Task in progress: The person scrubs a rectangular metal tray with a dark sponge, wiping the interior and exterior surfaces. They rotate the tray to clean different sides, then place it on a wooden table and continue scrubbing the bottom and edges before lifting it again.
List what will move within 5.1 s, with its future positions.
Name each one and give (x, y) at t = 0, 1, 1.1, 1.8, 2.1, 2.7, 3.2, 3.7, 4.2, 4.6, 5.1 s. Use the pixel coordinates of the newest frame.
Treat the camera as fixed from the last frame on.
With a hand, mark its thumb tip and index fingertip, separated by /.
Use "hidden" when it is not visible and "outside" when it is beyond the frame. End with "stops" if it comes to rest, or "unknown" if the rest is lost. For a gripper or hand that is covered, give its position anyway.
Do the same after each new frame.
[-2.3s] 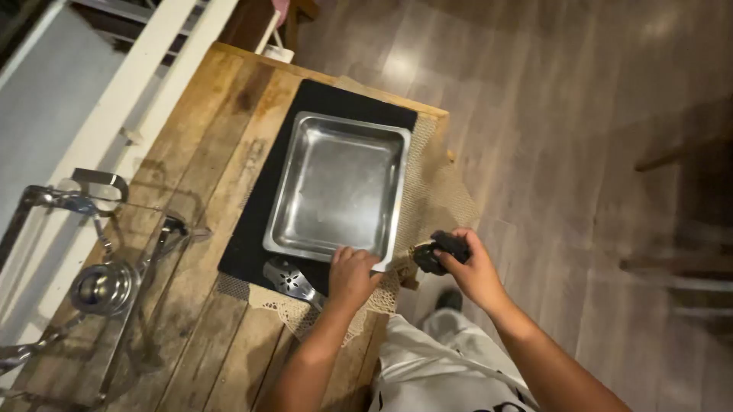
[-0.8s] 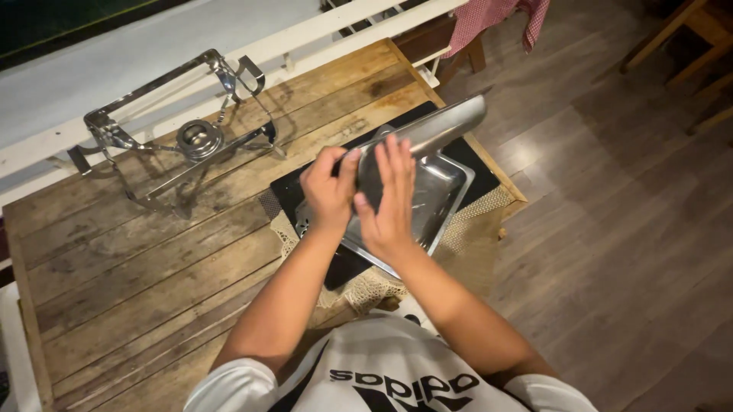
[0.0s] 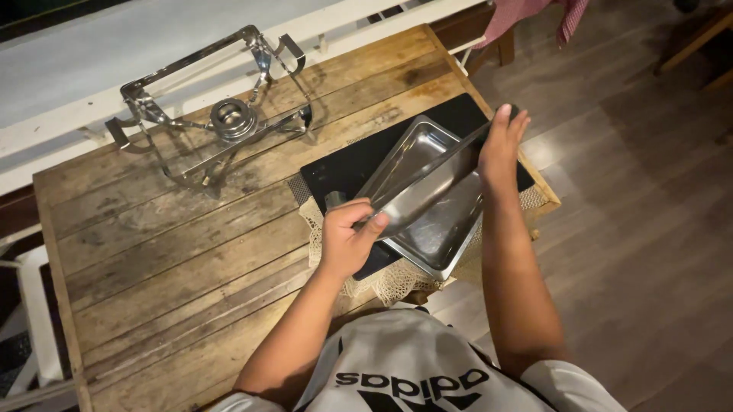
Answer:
rectangular steel tray: (433, 183) (515, 223) (540, 242) (729, 368) outside (731, 203) (725, 164) outside outside outside outside
dark sponge: (495, 124) (620, 177) (660, 212) outside (690, 353) outside outside outside outside outside outside
left hand: (388, 216)/(367, 229) (464, 229)/(433, 230) (488, 240)/(453, 238) (666, 343)/(643, 349) (676, 314)/(673, 330) (650, 203)/(646, 212) (625, 153)/(630, 158) (694, 101)/(724, 102) (673, 155)/(678, 160) outside (704, 108)/(730, 104)
right hand: (497, 111)/(521, 110) (604, 190)/(652, 175) (655, 212)/(703, 212) outside (683, 357)/(715, 344) outside outside outside outside (722, 190)/outside outside

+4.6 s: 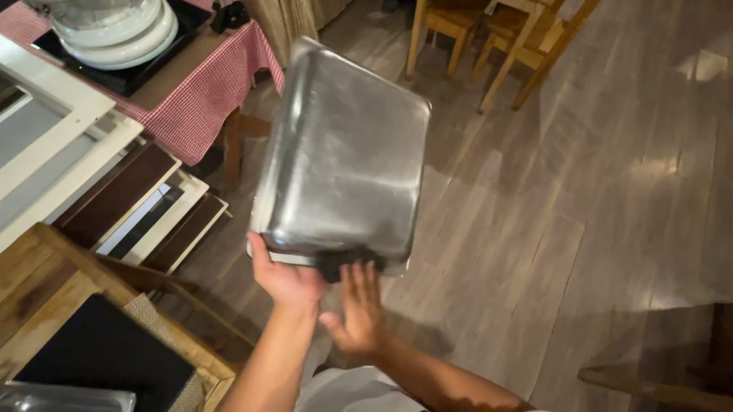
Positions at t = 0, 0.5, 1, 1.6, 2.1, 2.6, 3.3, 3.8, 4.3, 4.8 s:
rectangular steel tray: (346, 160) (331, 203) (375, 252) (317, 208) (319, 258) (319, 280) (416, 356) (489, 354) (460, 365) (408, 348)
dark sponge: (346, 263) (420, 205) (338, 231) (317, 321) (393, 267) (283, 371) (555, 395) (532, 369) outside (418, 388)
left hand: (253, 233)/(281, 208) (212, 286)/(249, 257) (276, 300)/(288, 296) (212, 276)/(244, 254) (208, 321)/(243, 302) (230, 324)/(264, 314) (283, 332)/(323, 325) (420, 324)/(418, 325) (426, 390)/(412, 370) outside/(363, 379)
right hand: (319, 320)/(341, 269) (410, 226)/(439, 195) (274, 298)/(299, 238) (315, 346)/(314, 337) (404, 254)/(405, 253) (263, 377)/(280, 347) (549, 389)/(521, 357) (515, 378)/(528, 387) outside/(448, 411) (435, 396)/(438, 385)

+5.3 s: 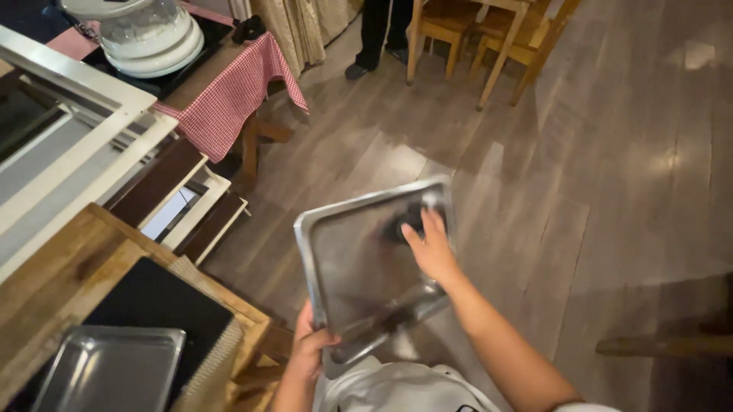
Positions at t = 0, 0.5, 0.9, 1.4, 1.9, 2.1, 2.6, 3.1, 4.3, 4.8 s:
rectangular steel tray: (372, 269) (356, 241) (361, 252) (363, 265) (378, 269) (388, 274) (381, 271) (362, 282) (459, 241) (475, 284)
dark sponge: (410, 222) (365, 259) (370, 271) (368, 291) (389, 272) (369, 258) (450, 238) (401, 249) (498, 252) (533, 196)
left hand: (334, 336)/(332, 293) (302, 307)/(305, 265) (296, 309)/(311, 259) (301, 326)/(311, 268) (310, 330)/(322, 270) (318, 329)/(330, 269) (315, 330)/(329, 267) (332, 334)/(342, 276) (427, 303)/(410, 241) (439, 360)/(418, 299)
right hand: (406, 230)/(425, 210) (359, 281)/(376, 246) (377, 289)/(382, 262) (383, 270)/(387, 266) (391, 268)/(395, 265) (358, 252)/(375, 237) (447, 234)/(463, 229) (391, 248)/(400, 242) (502, 253)/(510, 246) (530, 205)/(536, 188)

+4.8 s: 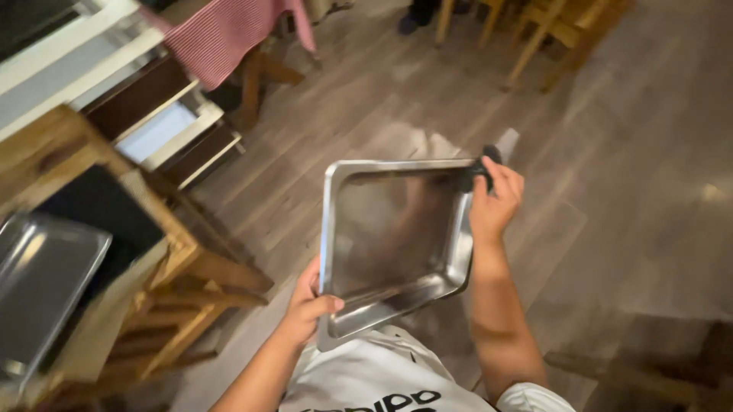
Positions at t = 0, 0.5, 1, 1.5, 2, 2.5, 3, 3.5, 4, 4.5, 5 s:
rectangular steel tray: (396, 243) (357, 301) (256, 381) outside outside outside outside outside outside outside outside
dark sponge: (486, 167) (324, 226) (209, 323) (229, 383) outside outside outside outside outside outside outside
left hand: (338, 304)/(340, 246) (326, 362)/(311, 300) outside/(216, 383) outside outside outside outside outside outside outside outside
right hand: (481, 176)/(489, 158) (330, 239)/(320, 224) (224, 330)/(201, 327) (239, 380)/(235, 374) outside outside outside outside outside outside outside

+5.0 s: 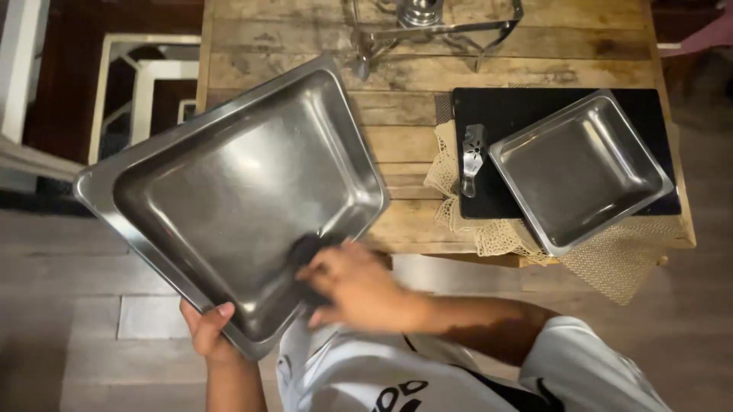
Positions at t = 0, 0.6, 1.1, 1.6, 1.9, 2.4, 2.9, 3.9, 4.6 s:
rectangular steel tray: (240, 200) (262, 147) (300, 213) (225, 261) (244, 226) (246, 214) (244, 196) (240, 209) (265, 174)
dark sponge: (312, 263) (193, 227) (266, 240) (285, 243) (233, 210) (332, 178) (327, 189) (192, 207) (188, 220)
left hand: (223, 312)/(213, 262) (199, 186)/(213, 164) (234, 204)/(265, 191) (179, 269)/(218, 234) (206, 223)/(200, 235) (189, 203)/(193, 224) (183, 183)/(181, 205) (172, 211)/(188, 220) (209, 164)/(229, 187)
right hand: (316, 329)/(303, 275) (172, 258)/(201, 228) (261, 264)/(271, 259) (248, 263)/(275, 251) (190, 204)/(212, 190) (314, 172)/(323, 157) (302, 188)/(339, 175) (181, 196)/(217, 167) (167, 246)/(192, 203)

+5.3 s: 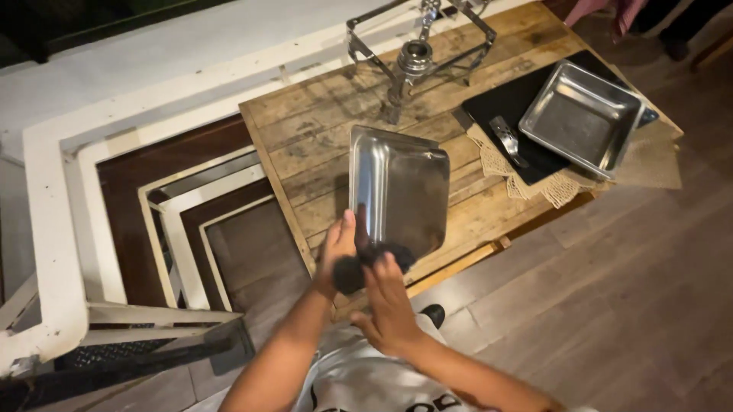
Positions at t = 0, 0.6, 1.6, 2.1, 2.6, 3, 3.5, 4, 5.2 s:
rectangular steel tray: (396, 200) (415, 196) (429, 214) (402, 189) (399, 188) (395, 193) (376, 209) (376, 235) (392, 231)
dark sponge: (369, 265) (392, 222) (453, 152) (382, 246) (380, 266) (419, 261) (399, 270) (441, 215) (413, 218)
left hand: (347, 212)/(367, 226) (368, 209)/(388, 226) (392, 209)/(391, 231) (348, 189)/(366, 194) (370, 199)/(378, 192) (367, 195)/(374, 200) (333, 213)/(346, 216) (320, 252)/(332, 268) (346, 256)/(348, 277)
right hand: (350, 316)/(367, 265) (404, 223)/(417, 199) (449, 183)/(458, 147) (359, 307)/(369, 263) (381, 264)/(392, 263) (417, 259)/(419, 255) (401, 268)/(405, 260) (442, 209)/(437, 205) (421, 208)/(414, 206)

